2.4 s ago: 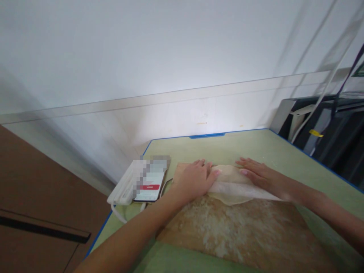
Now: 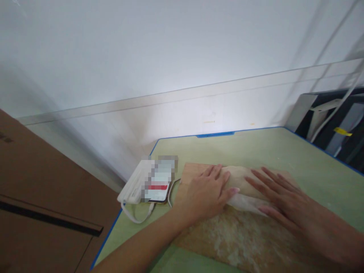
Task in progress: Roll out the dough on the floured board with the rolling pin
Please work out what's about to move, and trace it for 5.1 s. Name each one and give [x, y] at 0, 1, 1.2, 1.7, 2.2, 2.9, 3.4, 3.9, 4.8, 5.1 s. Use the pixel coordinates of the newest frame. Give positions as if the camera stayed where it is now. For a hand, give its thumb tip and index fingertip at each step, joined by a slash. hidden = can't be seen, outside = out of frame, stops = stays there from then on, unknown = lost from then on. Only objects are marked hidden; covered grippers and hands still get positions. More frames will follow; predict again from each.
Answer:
wooden rolling pin: [246, 203] [247, 202] [245, 196] [242, 198] [242, 205] [240, 198] [241, 201] [240, 193] [272, 166] [271, 165]
left hand: [238, 189]/[230, 174] [237, 188]/[230, 174] [235, 176]/[227, 166] [236, 184]/[228, 170] [233, 191]/[227, 175] [234, 183]/[227, 170] [231, 188]/[226, 171] [228, 198]/[238, 199] [239, 204]/[238, 203] [235, 196]/[235, 199]
right hand: [261, 208]/[245, 179] [262, 204]/[247, 180] [256, 193]/[245, 173] [254, 207]/[240, 182] [256, 216]/[248, 183] [255, 209]/[243, 178] [253, 209]/[243, 175] [260, 203]/[248, 193] [268, 165]/[259, 170] [266, 160]/[259, 169]

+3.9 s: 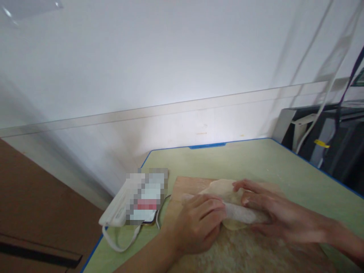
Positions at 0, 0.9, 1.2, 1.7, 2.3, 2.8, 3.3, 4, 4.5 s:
wooden rolling pin: [232, 212] [262, 182] [261, 180] [261, 177] [265, 172] [240, 206] [231, 204] stops
flat round piece of dough: [227, 200] [230, 201] [231, 201] [232, 221] [236, 229] [236, 231] [231, 231] stops
left hand: [220, 219]/[230, 220] [232, 225]/[231, 224] [227, 215]/[228, 219] [240, 252]/[238, 253] [241, 252]/[245, 240] [254, 266]/[258, 257] [258, 269]/[264, 259] [260, 267]/[263, 258] [258, 268]/[261, 258]
right hand: [254, 222]/[241, 211] [258, 181]/[250, 186] [256, 175]/[250, 184] [256, 175]/[251, 178] [265, 177]/[251, 170] [248, 214]/[233, 196] [220, 209]/[206, 192] [219, 208]/[208, 188] [215, 203]/[208, 185]

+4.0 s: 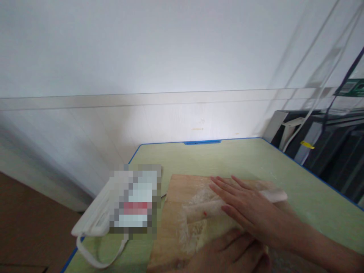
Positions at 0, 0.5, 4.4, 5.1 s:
wooden rolling pin: [237, 204] [235, 202] [233, 205] [235, 212]
left hand: [265, 268]/[266, 257] [263, 269]/[265, 258] [256, 263]/[261, 250] [264, 268]/[264, 258]
right hand: [222, 208]/[208, 187] [218, 202]/[208, 183] [221, 201]/[212, 183] [220, 210]/[210, 187]

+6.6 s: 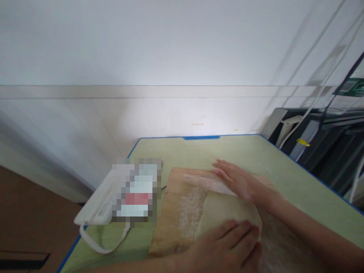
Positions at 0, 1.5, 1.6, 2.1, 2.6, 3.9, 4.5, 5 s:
wooden rolling pin: [231, 187] [225, 181] [226, 182] [225, 181] [227, 181] [221, 198] stops
left hand: [255, 262]/[259, 247] [255, 270]/[259, 246] [254, 268]/[259, 246] [255, 272]/[259, 245] [254, 269]/[258, 246] [256, 262]/[260, 249] [255, 263]/[261, 250] [253, 259]/[260, 248]
right hand: [215, 175]/[210, 170] [211, 172]/[211, 162] [212, 170]/[211, 162] [210, 170]/[209, 164] [209, 179]/[205, 168] [202, 212]/[190, 188] [203, 212]/[188, 192] [198, 206]/[186, 185]

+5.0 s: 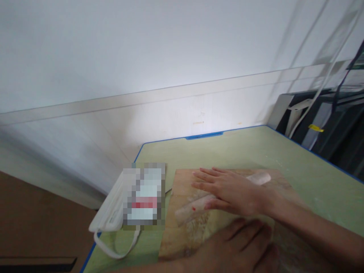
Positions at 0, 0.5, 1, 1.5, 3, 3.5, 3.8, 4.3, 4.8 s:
wooden rolling pin: [225, 196] [224, 194] [224, 194] [224, 193] [222, 189] stops
right hand: [203, 208]/[191, 186] [200, 201]/[193, 187] [200, 203]/[193, 187] [199, 201]/[192, 188] [203, 210]/[205, 192] [202, 206]/[207, 192] stops

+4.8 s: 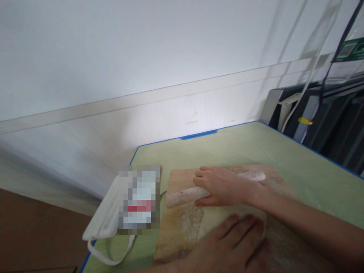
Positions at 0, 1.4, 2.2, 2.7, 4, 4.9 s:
left hand: [258, 261]/[267, 243] [266, 272]/[267, 244] outside/[267, 243] [261, 269]/[268, 244] stops
right hand: [196, 204]/[199, 191] [196, 203]/[199, 189] [199, 205]/[188, 184] [193, 189]/[188, 173] [195, 198]/[186, 180] [193, 180]/[189, 167]

